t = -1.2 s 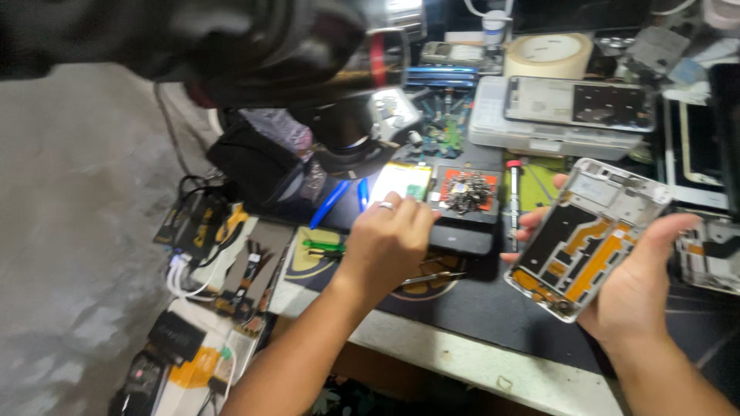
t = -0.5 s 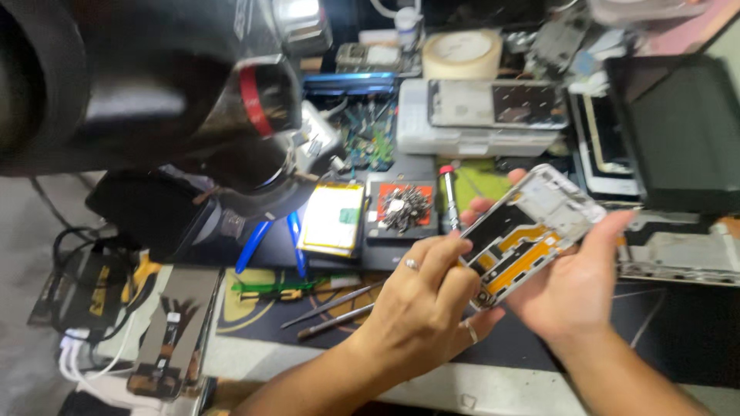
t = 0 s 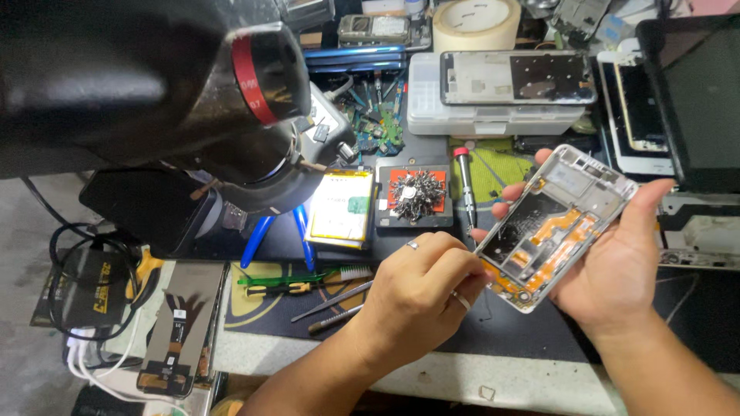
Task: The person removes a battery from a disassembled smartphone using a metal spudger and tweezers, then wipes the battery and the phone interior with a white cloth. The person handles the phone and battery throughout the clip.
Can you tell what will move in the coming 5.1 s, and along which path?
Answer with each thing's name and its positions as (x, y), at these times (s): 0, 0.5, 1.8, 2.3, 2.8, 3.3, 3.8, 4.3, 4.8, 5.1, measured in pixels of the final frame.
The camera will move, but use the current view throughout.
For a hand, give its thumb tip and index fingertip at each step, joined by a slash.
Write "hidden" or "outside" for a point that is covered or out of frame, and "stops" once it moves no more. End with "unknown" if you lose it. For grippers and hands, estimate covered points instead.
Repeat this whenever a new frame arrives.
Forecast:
white phone chassis with orange flex cables: (555, 228) (550, 231) (507, 272) (509, 274) (541, 244) (557, 229) (563, 226) (565, 222) (555, 230) (550, 232)
left hand: (485, 278)/(475, 268) (481, 266)/(469, 262) (488, 271)/(492, 264) (492, 269)/(491, 263) (498, 266)/(501, 253) (498, 283)/(491, 240) (489, 272)/(495, 229) (503, 315)/(527, 286) (490, 280)/(490, 277) (471, 265)/(463, 259)
right hand: (678, 181)/(545, 160) (664, 176)/(530, 166) (558, 191)/(473, 204) (556, 190)/(472, 203) (631, 174)/(520, 162) (676, 174)/(558, 137) (677, 176)/(574, 138) (684, 171)/(574, 131) (668, 169)/(549, 142) (654, 166)/(541, 144)

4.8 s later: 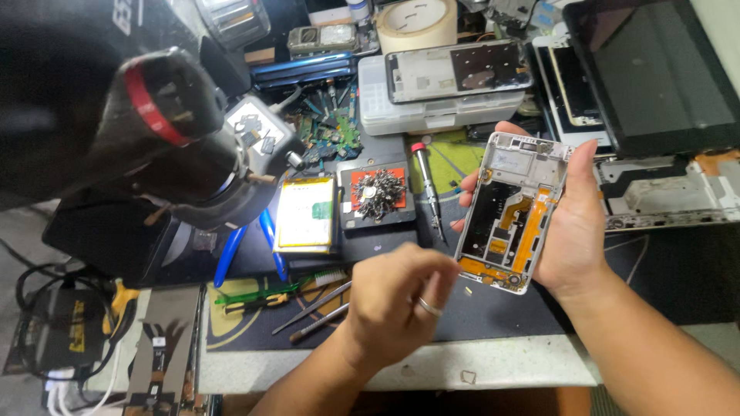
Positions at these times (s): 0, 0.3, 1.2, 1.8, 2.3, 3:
white phone chassis with orange flex cables: (512, 211) (508, 214) (504, 218) (501, 220) (504, 215) (497, 219)
left hand: (453, 269)/(450, 266) (430, 257)/(420, 252) (483, 322)/(461, 323) (495, 346)/(445, 326) (475, 305)/(452, 304) (472, 302)/(453, 296)
right hand: (602, 139)/(496, 127) (590, 138)/(489, 130) (584, 139)/(481, 136) (573, 139)/(477, 137) (575, 137)/(483, 132) (576, 145)/(489, 130)

